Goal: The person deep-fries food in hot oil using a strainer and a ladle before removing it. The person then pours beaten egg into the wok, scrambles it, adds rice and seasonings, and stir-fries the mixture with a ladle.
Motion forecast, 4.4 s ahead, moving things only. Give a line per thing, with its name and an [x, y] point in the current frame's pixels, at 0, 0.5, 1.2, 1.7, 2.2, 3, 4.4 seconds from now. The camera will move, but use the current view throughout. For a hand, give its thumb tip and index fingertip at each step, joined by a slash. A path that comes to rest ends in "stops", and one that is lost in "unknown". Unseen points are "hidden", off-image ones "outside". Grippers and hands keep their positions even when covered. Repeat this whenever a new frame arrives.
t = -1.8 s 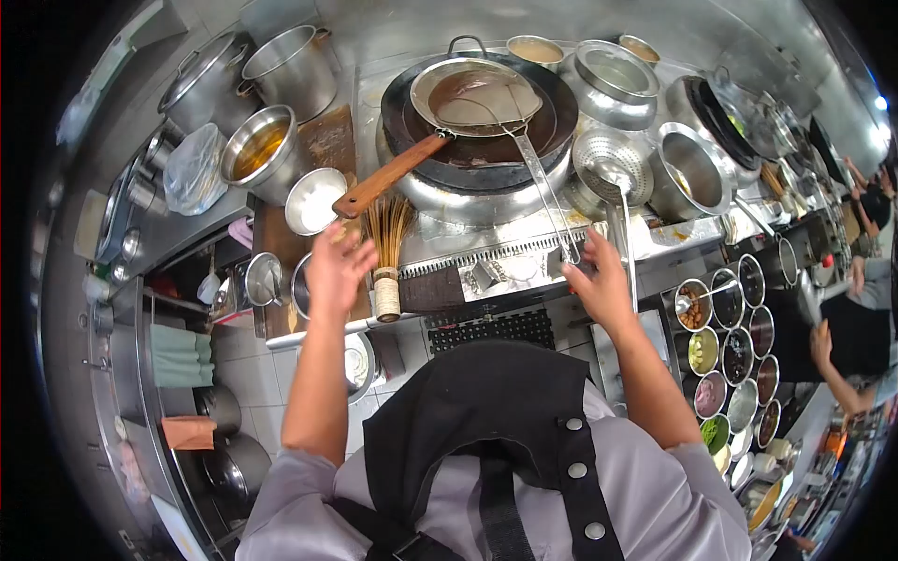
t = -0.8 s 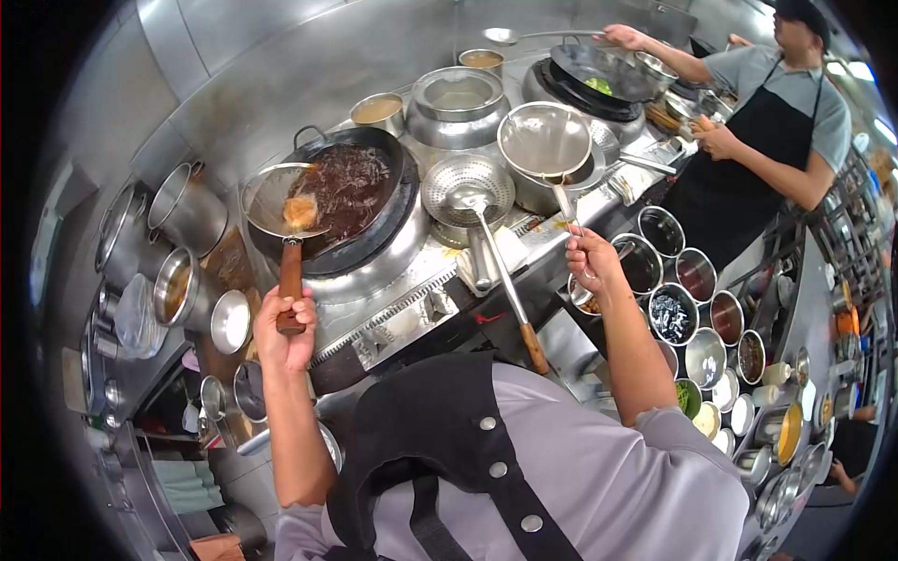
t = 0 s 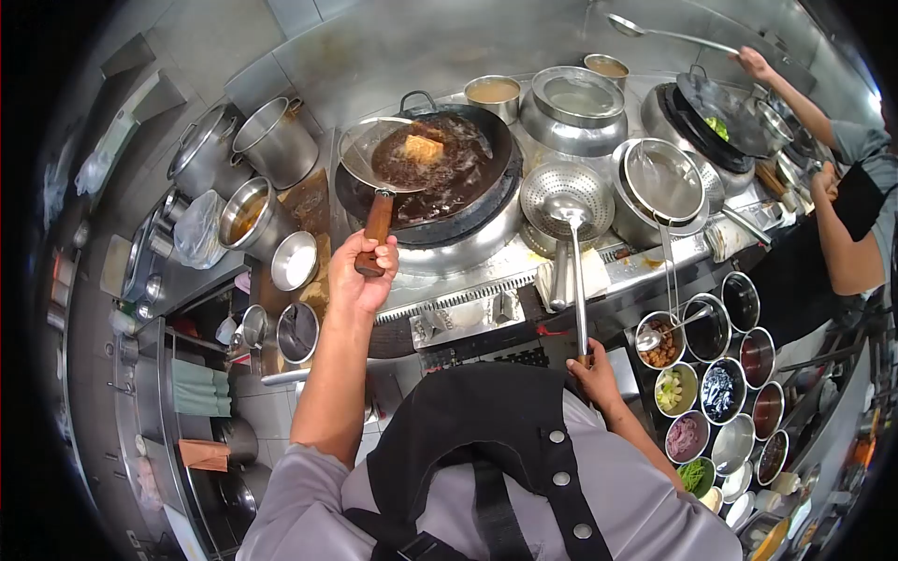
large mesh strainer with wooden handle: [389, 165] [362, 181] [330, 183] [325, 177] [328, 176] [329, 178] [333, 183]
long steel ladle with wooden grip: [578, 288] [567, 287] [442, 194] [426, 159] [411, 160] [431, 182] [424, 177]
golden square piece of fried food: [422, 149] [383, 169] [331, 202] [330, 207] [333, 203] stops
left hand: [371, 238]/[369, 224] [337, 266]/[346, 246] [268, 199]/[276, 208] [271, 188]/[278, 198] [273, 193]/[278, 199] [276, 199]/[283, 204] [274, 212]/[294, 215]
right hand: [568, 360]/[585, 338] [567, 348]/[579, 325] [454, 191]/[460, 197] [441, 159]/[446, 165] [422, 171]/[428, 175] [461, 178]/[465, 185] [444, 209]/[450, 199]

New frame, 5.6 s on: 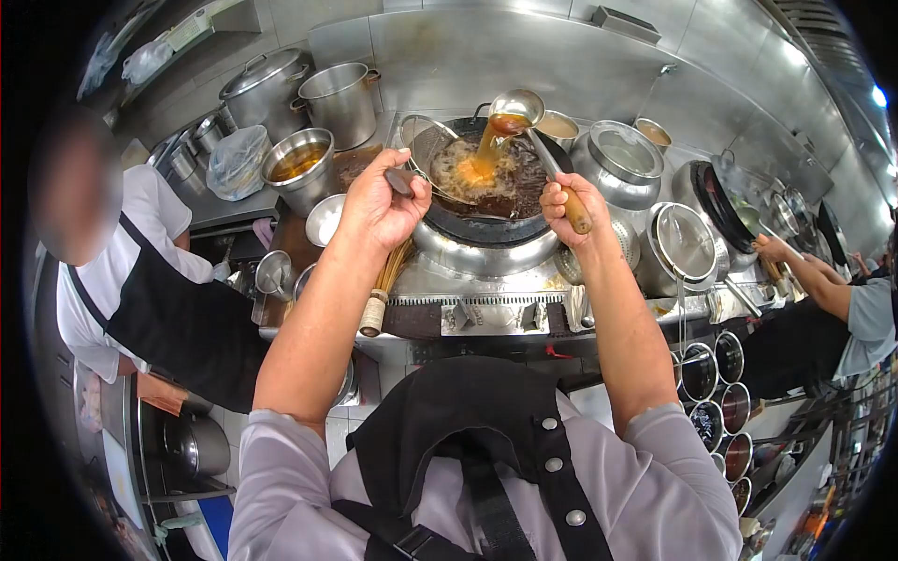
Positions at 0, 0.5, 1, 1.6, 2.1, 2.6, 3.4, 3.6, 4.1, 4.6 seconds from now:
large mesh strainer with wooden handle: [435, 158] [431, 160] [455, 162] [479, 165] [462, 164] [461, 163] [463, 159] [464, 157] [467, 151] [472, 149]
long steel ladle with wooden grip: [546, 157] [594, 196] [602, 303] stops
golden square piece of fried food: [477, 171] [473, 167] [498, 157] [514, 162] [495, 156] [495, 157] [497, 155] [497, 155] [502, 151] [504, 146]
left hand: [408, 148]/[405, 158] [394, 182]/[420, 191] [411, 221]/[426, 219] [448, 228]/[460, 233] [449, 233]/[458, 238] [450, 234]/[455, 237] [451, 239]/[446, 236] [452, 241]/[446, 234] [454, 258]/[448, 237] [448, 271]/[446, 238]
right hand: [560, 171]/[561, 181] [593, 273]/[607, 240] [582, 363]/[604, 341] [562, 453]/[569, 445] [565, 430]/[571, 421] [558, 445]/[563, 437] [556, 443]/[559, 440] [554, 437]/[558, 433] [588, 389]/[577, 396] [601, 364]/[581, 368]

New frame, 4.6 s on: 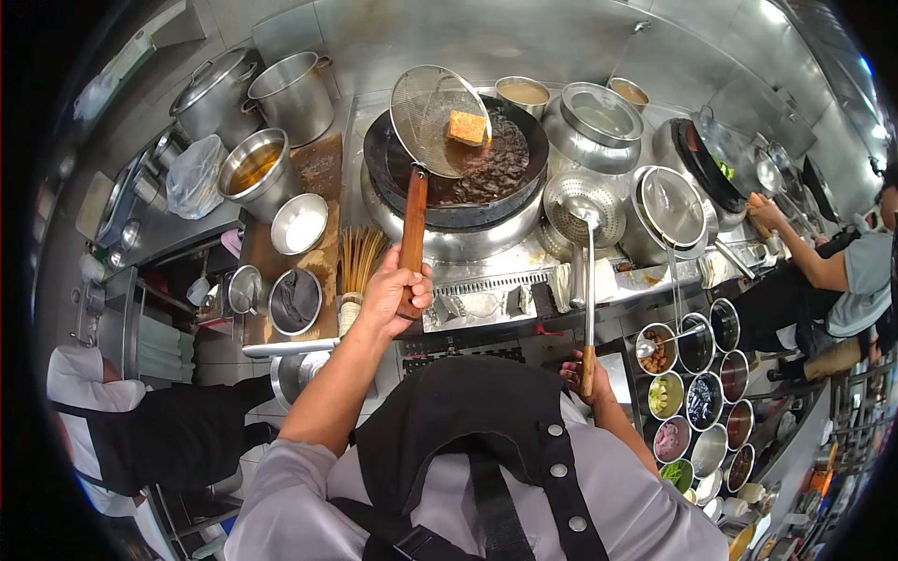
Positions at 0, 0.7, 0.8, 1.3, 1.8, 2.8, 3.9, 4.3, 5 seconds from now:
large mesh strainer with wooden handle: [431, 135] [428, 143] [427, 147] [421, 158] [424, 141] [429, 144] [413, 142] [418, 144] [448, 161]
long steel ladle with wooden grip: [591, 289] [592, 287] [592, 288] [592, 285] [591, 284] [591, 287] [552, 167] [465, 198] [714, 545]
golden square piece of fried food: [467, 128] [467, 136] [466, 136] [465, 143] [462, 134] [467, 135] [341, 137] [389, 103] [790, 493]
left hand: [418, 276]/[413, 238] [415, 248]/[407, 233] [411, 236]/[421, 236] [390, 210]/[414, 219] [399, 230]/[409, 225] [398, 211]/[421, 217] [388, 301]/[408, 246] [400, 309]/[406, 253] [411, 258]/[427, 247]
right hand: [594, 344]/[574, 349] [601, 335]/[579, 339] [600, 336]/[579, 340] [602, 337]/[579, 342] [556, 404]/[562, 398] [577, 346]/[581, 347] [554, 269]/[560, 235] [513, 261]/[474, 240] outside/[660, 532]

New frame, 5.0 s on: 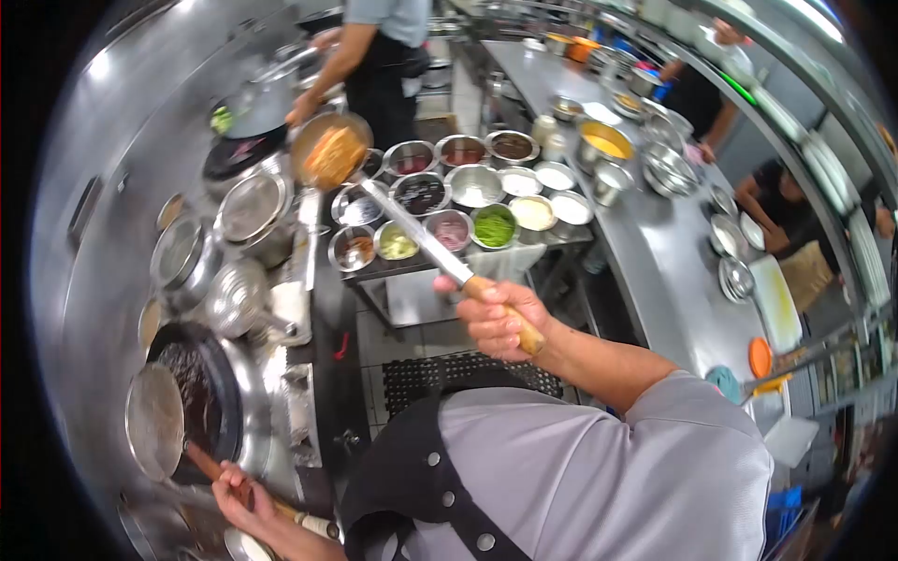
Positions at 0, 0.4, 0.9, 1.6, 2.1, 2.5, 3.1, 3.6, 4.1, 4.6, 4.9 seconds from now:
large mesh strainer with wooden handle: [160, 424] [164, 414] [171, 370] [147, 444] [141, 479] [127, 347] [253, 212] [236, 213] stops
fine mesh skimmer with wire handle: [253, 206] [253, 206] [253, 206] [253, 206] [253, 206] [252, 206] [242, 209] [233, 206] stops
long steel ladle with wooden grip: [411, 231] [685, 184] [684, 179] [291, 296] [287, 311] [272, 286] [272, 286] [272, 286] [282, 305] [206, 289] [186, 329]
golden square piece of fried food: [331, 151] [689, 148] [700, 163] hidden hidden hidden hidden hidden hidden hidden hidden
left hand: [221, 470]/[219, 456] [220, 436]/[226, 431] [246, 404]/[259, 415] [234, 494]/[218, 488] [241, 518]/[215, 514] [221, 388]/[193, 386] [276, 242]/[273, 233] [321, 263]/[318, 249] [279, 425]/[281, 397] [304, 525]/[285, 508] outside/[361, 552]
right hand: [489, 287]/[442, 280] [655, 200]/[657, 198] [662, 220]/[655, 205] [381, 349]/[353, 329] [344, 328]/[327, 308] [291, 220]/[294, 226] [275, 214]/[274, 215] [315, 175]/[317, 167] [350, 329]/[330, 305] [263, 319]/[250, 311] [210, 333]/[203, 325]

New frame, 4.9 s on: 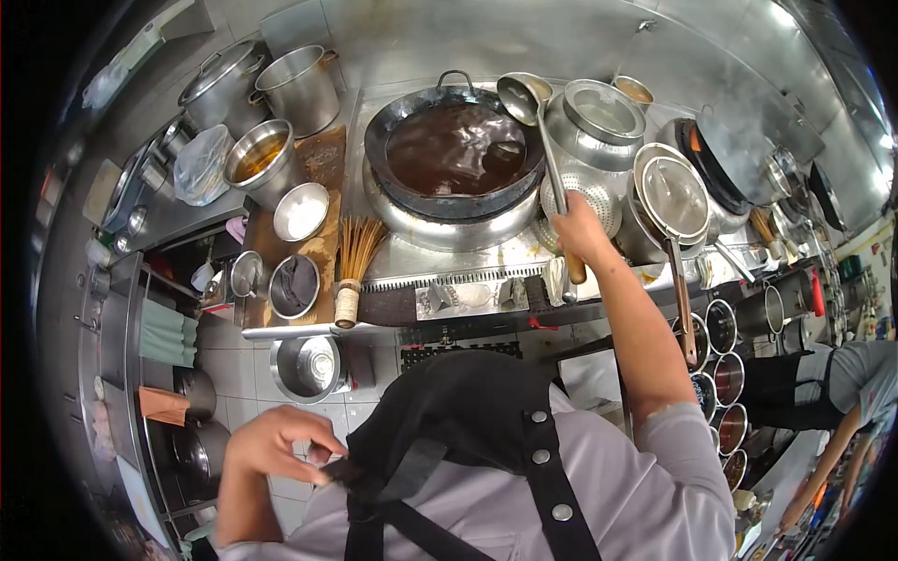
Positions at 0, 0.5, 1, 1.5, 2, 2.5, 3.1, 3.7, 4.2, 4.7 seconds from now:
long steel ladle with wooden grip: [551, 168] [529, 173] [661, 174] [693, 208] [702, 210] [715, 226] [712, 232] [697, 204] [523, 153] [478, 162]
left hand: [334, 468]/[342, 447] [378, 423]/[376, 425] [375, 394]/[371, 392] [386, 394]/[384, 397] [392, 384]/[389, 384] [591, 276]/[586, 269] [598, 292]/[597, 288] [558, 303]/[551, 285] [304, 276]/[275, 259] [266, 270]/[265, 257]
right hand: [557, 211]/[562, 195] [549, 173]/[531, 182] [699, 189]/[671, 184] [688, 265]/[699, 242] [711, 252]/[713, 232] [717, 264]/[720, 243] [712, 273]/[719, 248] [714, 263]/[713, 228] [547, 210]/[550, 179] [499, 164]/[495, 171]

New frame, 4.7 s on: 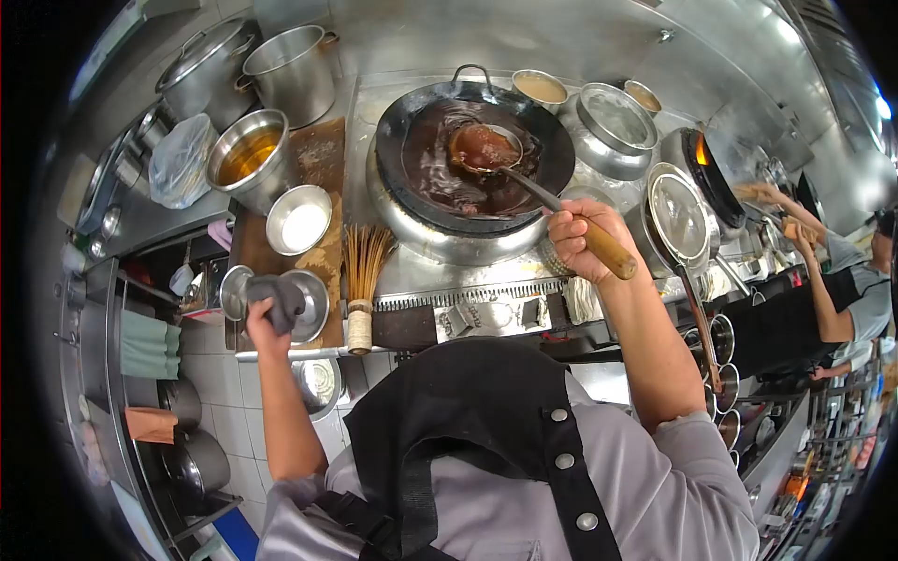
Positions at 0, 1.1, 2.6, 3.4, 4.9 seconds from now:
long steel ladle with wooden grip: [535, 189] [713, 224] [729, 254] [567, 191] [570, 184]
dark grey cloth: [276, 299] [464, 302] [472, 299] [426, 325] [433, 324]
left hand: [266, 297]/[262, 277] [469, 293]/[489, 281] [490, 293]/[504, 290] [437, 317]/[451, 313] [443, 310]/[453, 309]
right hand: [566, 199]/[562, 207] [703, 291]/[715, 258] [722, 284]/[719, 283] [581, 202]/[572, 205] [574, 230]/[577, 201]

